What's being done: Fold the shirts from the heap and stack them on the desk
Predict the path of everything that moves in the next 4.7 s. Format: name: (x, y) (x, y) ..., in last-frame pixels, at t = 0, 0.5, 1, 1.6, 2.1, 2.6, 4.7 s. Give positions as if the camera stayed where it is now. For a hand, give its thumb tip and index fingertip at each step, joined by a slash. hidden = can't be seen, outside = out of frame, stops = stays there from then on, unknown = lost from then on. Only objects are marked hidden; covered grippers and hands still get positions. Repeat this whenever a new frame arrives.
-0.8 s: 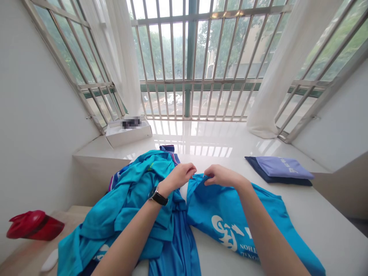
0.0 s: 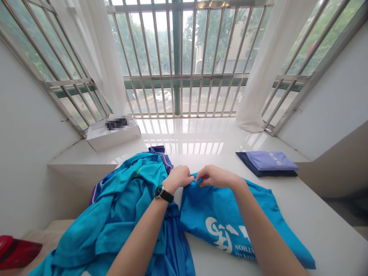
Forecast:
turquoise marathon T-shirt with white print: (230, 216) (229, 218) (230, 216) (230, 216) (229, 216) (230, 216) (238, 217)
left hand: (192, 178)/(187, 183) (197, 182)/(193, 187) (188, 183)/(189, 186) (191, 184)/(184, 186) (194, 183)/(190, 188) (191, 190)/(184, 193) (198, 180)/(190, 182)
right hand: (201, 186)/(196, 185) (198, 179)/(194, 180) (189, 180)/(190, 179) (201, 187)/(199, 183) (197, 183)/(197, 181) (190, 180)/(192, 179) (293, 184)/(288, 187)

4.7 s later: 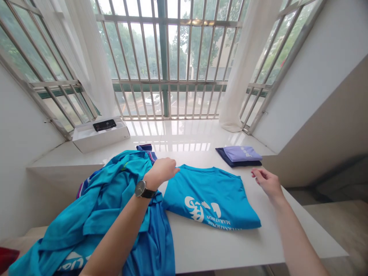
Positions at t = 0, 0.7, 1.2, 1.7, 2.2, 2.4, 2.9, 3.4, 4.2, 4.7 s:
left hand: (179, 169)/(173, 172) (238, 186)/(239, 180) (236, 186)/(235, 182) (232, 188)/(235, 185) (232, 190)/(237, 189) stops
right hand: (253, 168)/(252, 172) (241, 178)/(235, 175) (241, 175)/(237, 175) (239, 176)/(235, 175) (240, 175)/(237, 175) (242, 174)/(240, 175) (245, 174)/(243, 175) (242, 179)/(246, 181) (243, 176)/(244, 176) (241, 174)/(242, 175)

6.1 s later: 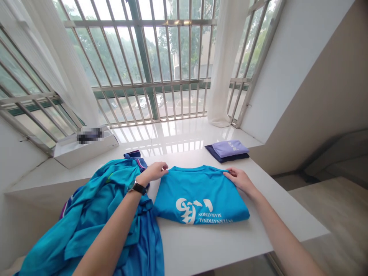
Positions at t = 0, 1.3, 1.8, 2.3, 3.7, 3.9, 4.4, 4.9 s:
turquoise marathon T-shirt with white print: (201, 195) (197, 193) (197, 193) (196, 192) (186, 178) stops
left hand: (168, 170)/(169, 170) (165, 171)/(162, 174) (164, 171)/(161, 174) (161, 168)/(160, 166) (171, 177)/(167, 168) (173, 184)/(169, 171) (156, 172)/(156, 168) (161, 186)/(162, 177)
right hand: (223, 173)/(224, 173) (222, 169)/(225, 173) (221, 170)/(224, 174) (236, 167)/(237, 168) (202, 167)/(203, 158) (199, 172)/(202, 162) stops

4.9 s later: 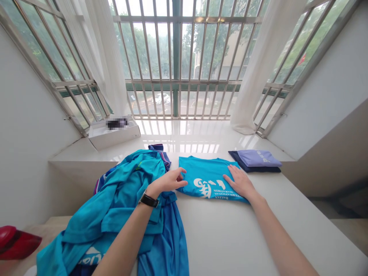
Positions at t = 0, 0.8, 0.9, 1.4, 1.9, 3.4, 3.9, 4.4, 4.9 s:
turquoise marathon T-shirt with white print: (210, 178) (210, 178) (210, 178) (209, 179) (212, 180) (214, 191) (218, 193) stops
left hand: (187, 182)/(187, 174) (182, 190)/(184, 180) (182, 189)/(183, 182) (192, 176)/(191, 172) (204, 186)/(196, 169) (202, 179)/(194, 166) (185, 167)/(184, 164) stops
right hand: (225, 175)/(228, 167) (225, 176)/(227, 167) (225, 176)/(227, 167) (222, 175)/(224, 164) (224, 186)/(228, 172) (224, 178)/(230, 169) (247, 171)/(245, 171) (241, 173)/(243, 174) (242, 171)/(244, 174)

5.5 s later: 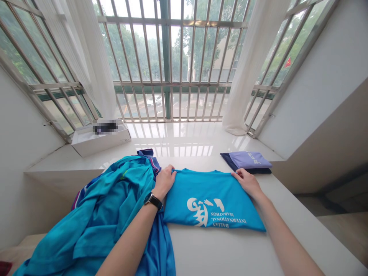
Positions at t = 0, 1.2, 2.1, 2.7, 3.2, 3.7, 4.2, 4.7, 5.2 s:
turquoise marathon T-shirt with white print: (209, 198) (209, 192) (210, 205) (205, 192) (205, 194) (206, 195) (208, 200) stops
left hand: (175, 172)/(174, 170) (192, 186)/(186, 172) (196, 211)/(188, 186) (193, 200)/(186, 178) (192, 199)/(186, 178) unknown
right hand: (232, 173)/(236, 177) (225, 187)/(227, 173) unknown

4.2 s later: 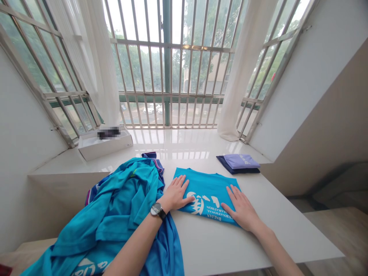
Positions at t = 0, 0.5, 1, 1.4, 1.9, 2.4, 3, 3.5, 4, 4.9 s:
turquoise marathon T-shirt with white print: (207, 195) (208, 196) (208, 195) (210, 194) (223, 207) (211, 212) (206, 199) (205, 195) (203, 193) (203, 193)
left hand: (194, 197)/(190, 180) (185, 212)/(184, 206) (175, 202)/(180, 202) (173, 199)/(179, 196) (178, 187)/(176, 189) unknown
right hand: (222, 203)/(226, 187) (238, 228)/(233, 213) (250, 221)/(235, 214) (248, 217)/(238, 211) (266, 198)/(262, 191) (233, 182)/(232, 182) (216, 182)/(215, 174) (217, 178)/(220, 169) (206, 181)/(210, 171) (206, 180)/(210, 170)

